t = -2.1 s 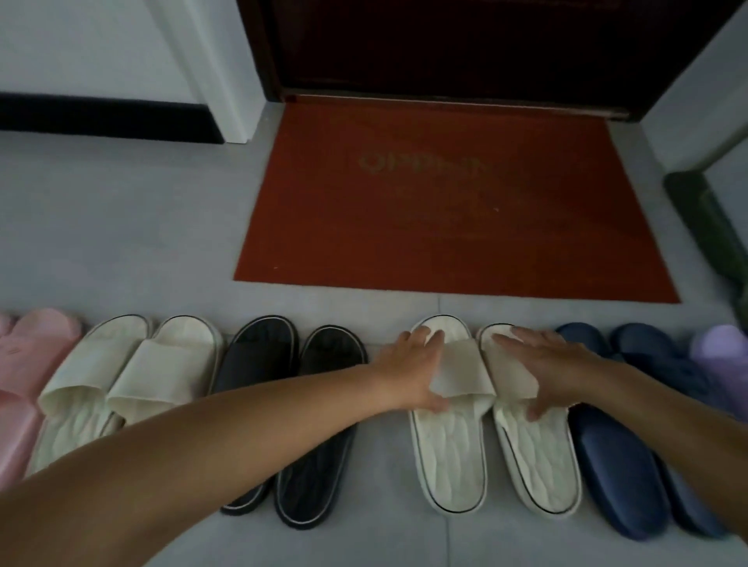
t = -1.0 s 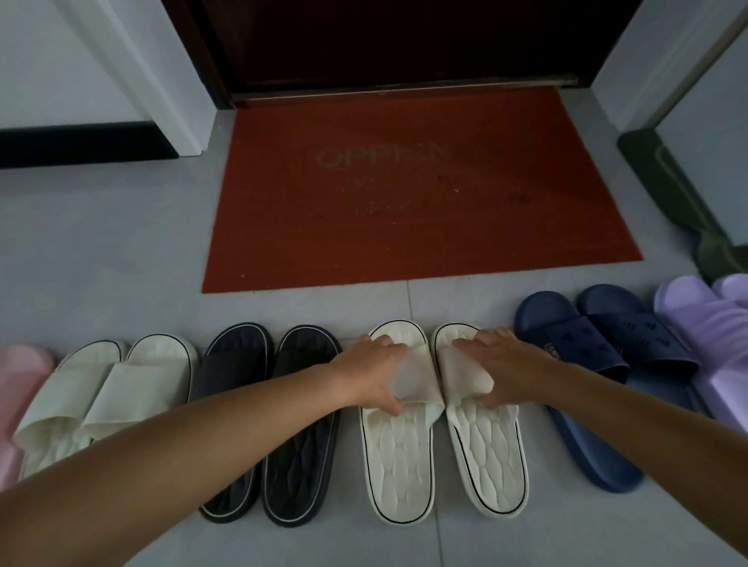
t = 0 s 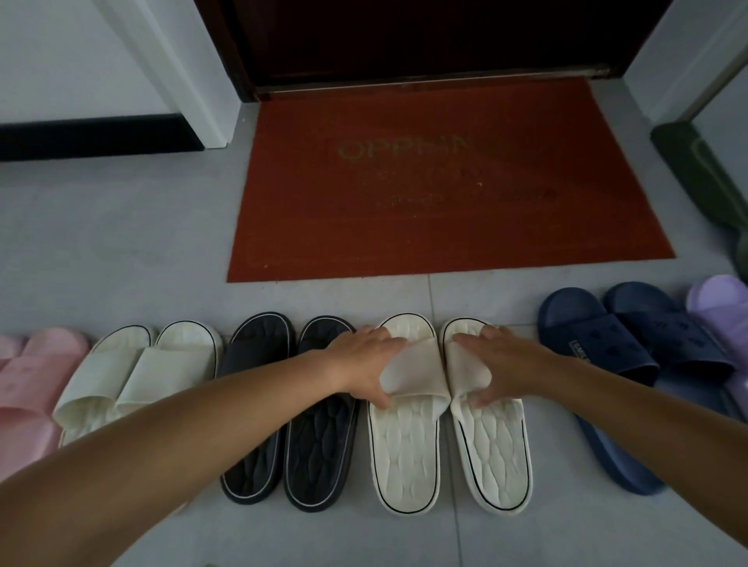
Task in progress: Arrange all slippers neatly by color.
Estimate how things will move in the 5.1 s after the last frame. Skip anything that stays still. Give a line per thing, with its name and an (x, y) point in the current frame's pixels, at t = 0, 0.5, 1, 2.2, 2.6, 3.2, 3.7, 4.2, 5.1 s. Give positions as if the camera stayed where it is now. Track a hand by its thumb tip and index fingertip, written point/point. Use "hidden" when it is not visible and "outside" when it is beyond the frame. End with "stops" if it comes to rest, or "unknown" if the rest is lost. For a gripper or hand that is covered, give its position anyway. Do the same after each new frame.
white slipper with black trim: (407, 413) (406, 415) (419, 370) stops
white slipper with black trim: (487, 415) (487, 416) (486, 394) stops
navy blue slipper: (602, 380) (602, 380) (621, 384) (586, 413) (585, 406) (581, 413) (578, 384) stops
navy blue slipper: (678, 357) (678, 357) (680, 379) (651, 412) (658, 399) (651, 416) (671, 409) stops
purple slipper: (725, 321) (725, 321) (725, 321) (725, 321) (725, 321) (725, 321) (725, 321) outside (747, 406)
left hand: (390, 402)/(408, 339) (422, 405)/(426, 326) (622, 395)/(556, 335) (542, 406)/(563, 356) (545, 417)/(564, 356) (550, 406)/(563, 350) outside/(744, 328) outside/(719, 297) (734, 395)/(714, 327)
right hand: (468, 404)/(451, 330) (470, 404)/(454, 324) (674, 394)/(713, 335) (618, 440)/(689, 380) (621, 438)/(687, 379) (618, 441)/(685, 380) outside outside outside

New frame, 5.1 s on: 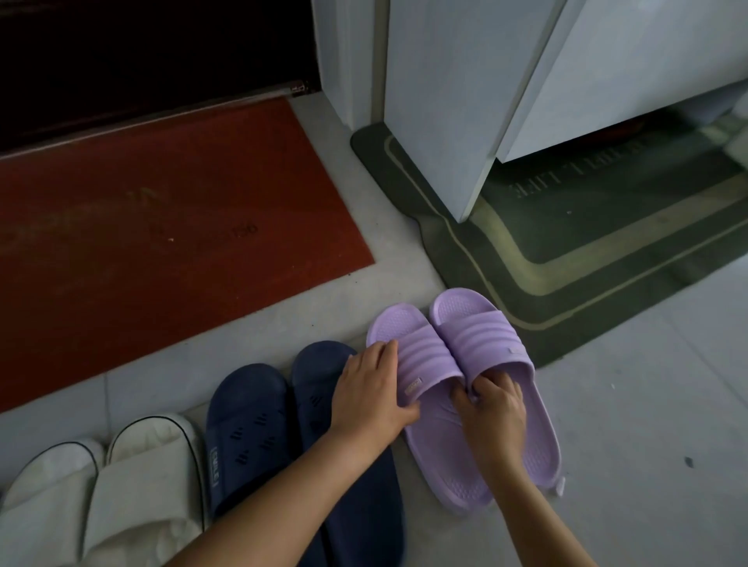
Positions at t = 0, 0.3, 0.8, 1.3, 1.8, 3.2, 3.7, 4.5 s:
navy blue slipper: (255, 456) (255, 456) (255, 456) (263, 494) (251, 506) (156, 520) (156, 520) hidden
navy blue slipper: (345, 450) (345, 450) (345, 450) (341, 465) (320, 472) outside outside hidden
purple slipper: (496, 383) (496, 384) (497, 383) (478, 369) (478, 369) (478, 369) (478, 369) hidden
left hand: (418, 397)/(393, 332) (421, 396)/(392, 331) (378, 422)/(325, 342) (277, 462)/(251, 391) (253, 498)/(214, 395) outside outside outside
right hand: (454, 387)/(472, 412) (455, 387)/(474, 408) (470, 389)/(483, 384) (341, 422)/(297, 386) (291, 495)/(265, 401) outside outside outside

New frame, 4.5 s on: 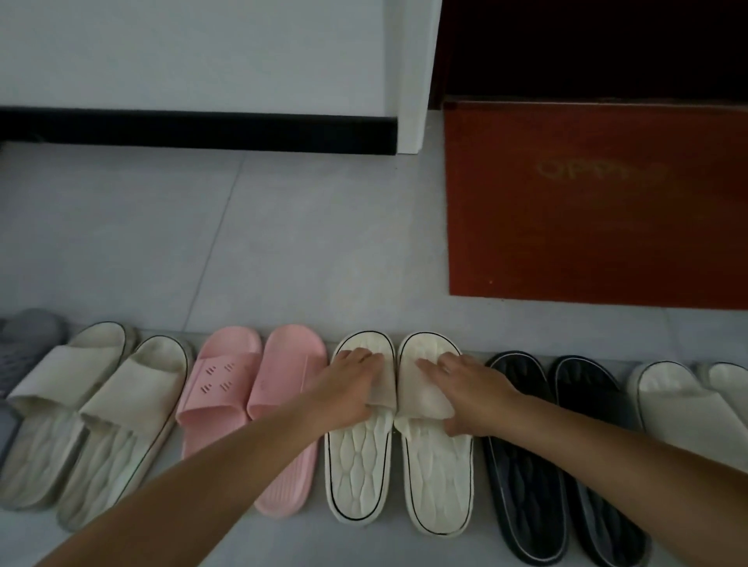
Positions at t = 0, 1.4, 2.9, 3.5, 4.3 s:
white slipper with black trim: (360, 427) (319, 409) (319, 409) (319, 409) hidden
white slipper with black trim: (432, 433) (309, 363) (309, 363) (309, 363) hidden
pink slipper: (216, 403) (216, 423) (198, 420) stops
pink slipper: (286, 419) (282, 426) (258, 427) stops
cream slipper with black trim: (61, 412) (61, 412) (43, 427) (34, 414) outside
cream slipper with black trim: (126, 429) (126, 429) (135, 426) (120, 422) (63, 385)
gray perforated slipper: (21, 362) (21, 362) (21, 362) (21, 362) outside
left hand: (366, 407)/(378, 363) (218, 420)/(225, 366) (96, 417)/(116, 350) (93, 408)/(117, 335) outside
right hand: (440, 424)/(418, 353) (301, 422)/(301, 355) (153, 418)/(131, 347) (143, 420)/(138, 339) outside/(14, 344)

